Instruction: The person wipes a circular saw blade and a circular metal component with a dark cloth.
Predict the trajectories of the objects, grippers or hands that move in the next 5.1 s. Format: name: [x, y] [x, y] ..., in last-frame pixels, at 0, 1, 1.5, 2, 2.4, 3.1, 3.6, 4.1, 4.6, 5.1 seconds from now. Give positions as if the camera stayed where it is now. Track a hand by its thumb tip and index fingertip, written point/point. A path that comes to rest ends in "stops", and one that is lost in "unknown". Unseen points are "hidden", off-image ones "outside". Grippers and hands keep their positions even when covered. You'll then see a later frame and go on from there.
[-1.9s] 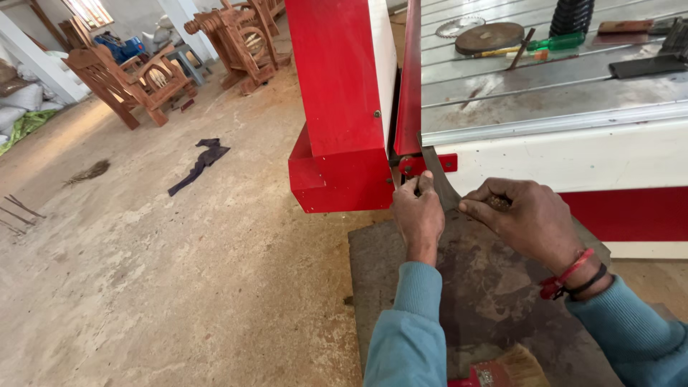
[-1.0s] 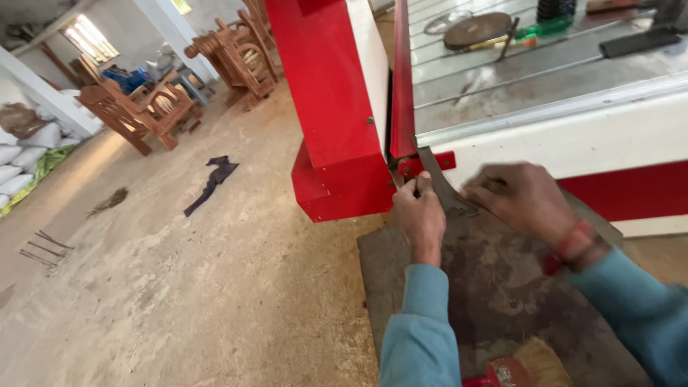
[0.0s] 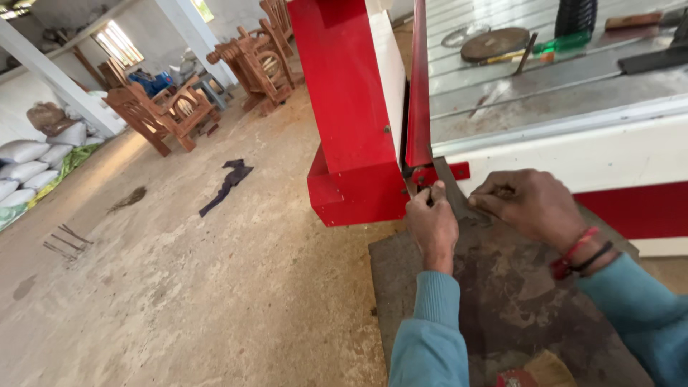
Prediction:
small reddish-brown sandpaper piece: [500, 191] [500, 193] [494, 191] [507, 204] [496, 192] [505, 196] [498, 193] [486, 172] [491, 162] [542, 198]
left hand: [437, 184]/[450, 209] [438, 179]/[448, 201] [439, 183]/[457, 199] [441, 183]/[453, 209] [442, 186]/[458, 208] [441, 183]/[457, 202] [442, 186]/[458, 204] [445, 181]/[459, 207] [442, 186]/[455, 211] [422, 221]/[440, 228]
right hand: [476, 200]/[483, 196] [470, 200]/[479, 198] [466, 199]/[475, 198] [477, 211]/[485, 213] [468, 198]/[478, 198] [481, 207]/[488, 206] [473, 201]/[482, 200] [460, 179]/[469, 178] [466, 168]/[473, 160] [525, 206]/[521, 206]

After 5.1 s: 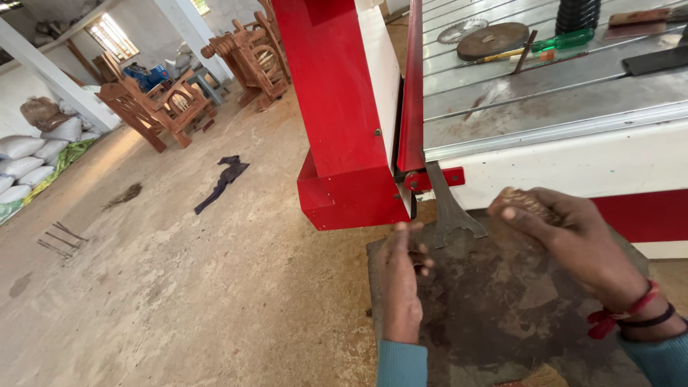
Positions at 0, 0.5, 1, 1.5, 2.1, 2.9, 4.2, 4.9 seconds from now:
small reddish-brown sandpaper piece: [523, 206] [464, 204] [515, 253] [514, 282] stops
dark olive cloth: hidden hidden hidden hidden outside outside [566, 169] [580, 187]
left hand: [402, 228]/[422, 233] [430, 236]/[433, 234] [430, 226]/[425, 219] [455, 160]/[446, 106] [577, 81]/[570, 78] [627, 126]/[516, 89] [551, 153]/[606, 151] [581, 178]/[621, 157]
right hand: [508, 213]/[505, 211] [447, 204]/[458, 194] [497, 240]/[504, 236] [540, 104]/[512, 102] [589, 68]/[583, 54] outside [627, 215]/[602, 147] [659, 197]/[623, 164]

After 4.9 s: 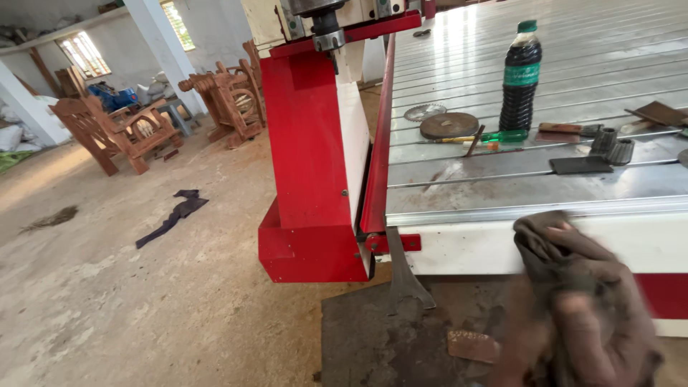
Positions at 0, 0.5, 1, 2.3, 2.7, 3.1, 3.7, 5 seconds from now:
dark olive cloth: [559, 269] [542, 223] [580, 261] [498, 306] [430, 324] [437, 323] [445, 354] [472, 353]
left hand: [546, 255]/[575, 241] [545, 244]/[531, 218] [566, 278]/[584, 269] [425, 275]/[430, 265] [367, 261]/[374, 240] [369, 259]/[371, 245] [358, 269]/[367, 237] [405, 245]/[373, 236]
right hand: [613, 284]/[583, 250] [550, 263]/[555, 227] [619, 287]/[550, 251] [512, 225]/[494, 252] [383, 257]/[375, 240] [382, 247]/[377, 236] [430, 322]/[414, 306] [452, 313]/[445, 288]

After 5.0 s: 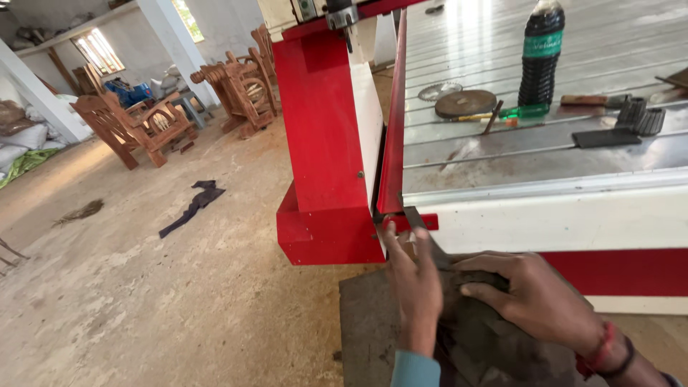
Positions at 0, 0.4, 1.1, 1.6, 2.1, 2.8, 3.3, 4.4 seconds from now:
dark olive cloth: [489, 328] [510, 313] [525, 297] [517, 248] [397, 104] [399, 140] stops
toothed circular saw blade: [441, 91] [441, 91] [441, 91] [441, 91] [444, 86] [447, 81] [428, 92] [460, 224]
left hand: [419, 226]/[386, 221] [468, 257]/[420, 224] [467, 265]/[438, 227] [494, 224]/[499, 208] [427, 136]/[393, 122] [475, 191]/[446, 174] [464, 178]/[439, 162] [435, 228]/[438, 219]
right hand: [468, 291]/[460, 267] [489, 245]/[478, 239] [527, 224]/[515, 207] [495, 270]/[489, 205] [414, 104]/[414, 57] [424, 98]/[431, 96] [403, 104]/[408, 101] [499, 217]/[486, 219]

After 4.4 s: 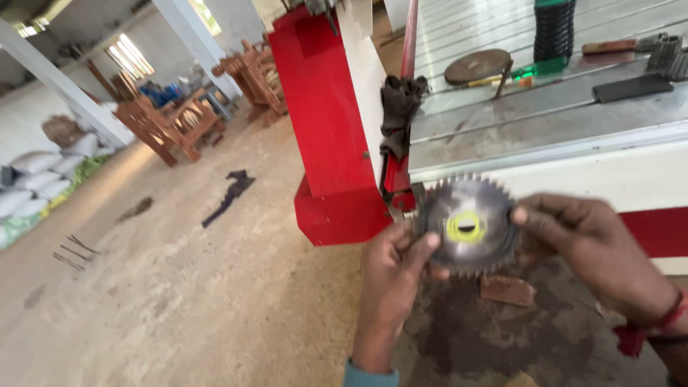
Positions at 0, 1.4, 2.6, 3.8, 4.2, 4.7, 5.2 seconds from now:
toothed circular saw blade: [466, 226] [476, 293] [469, 305] [494, 330] [477, 304] [478, 309] [483, 310]
left hand: [434, 233]/[439, 219] [442, 281]/[438, 264] [442, 284]/[443, 260] [449, 326]/[453, 324] [442, 305]/[432, 301] stops
right hand: [519, 213]/[504, 213] [504, 290]/[499, 278] [491, 301]/[489, 288] [534, 308]/[523, 302] [514, 286]/[511, 289] [515, 295]/[506, 292] [522, 300]/[515, 301]

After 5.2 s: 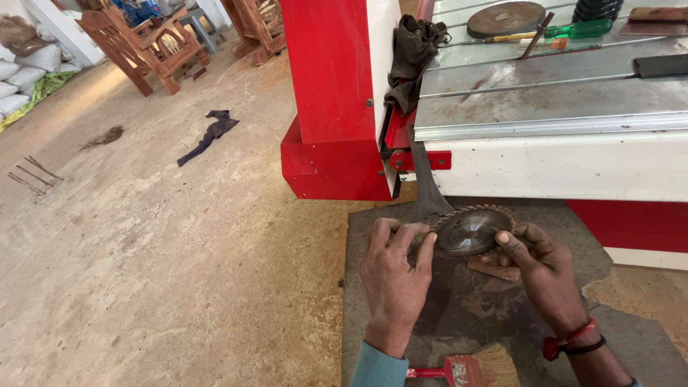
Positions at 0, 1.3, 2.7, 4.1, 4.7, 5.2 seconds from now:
toothed circular saw blade: [472, 231] [447, 220] [448, 211] stops
left hand: [433, 239]/[424, 234] [422, 233]/[414, 219] [401, 174]/[413, 158] [440, 170]/[435, 180] [423, 174]/[425, 186] [468, 192]/[431, 183]
right hand: [506, 241]/[499, 243] [478, 221]/[476, 213] [475, 208]/[480, 201] [467, 202]/[477, 192] [469, 208]/[468, 209] [464, 217]/[464, 223]

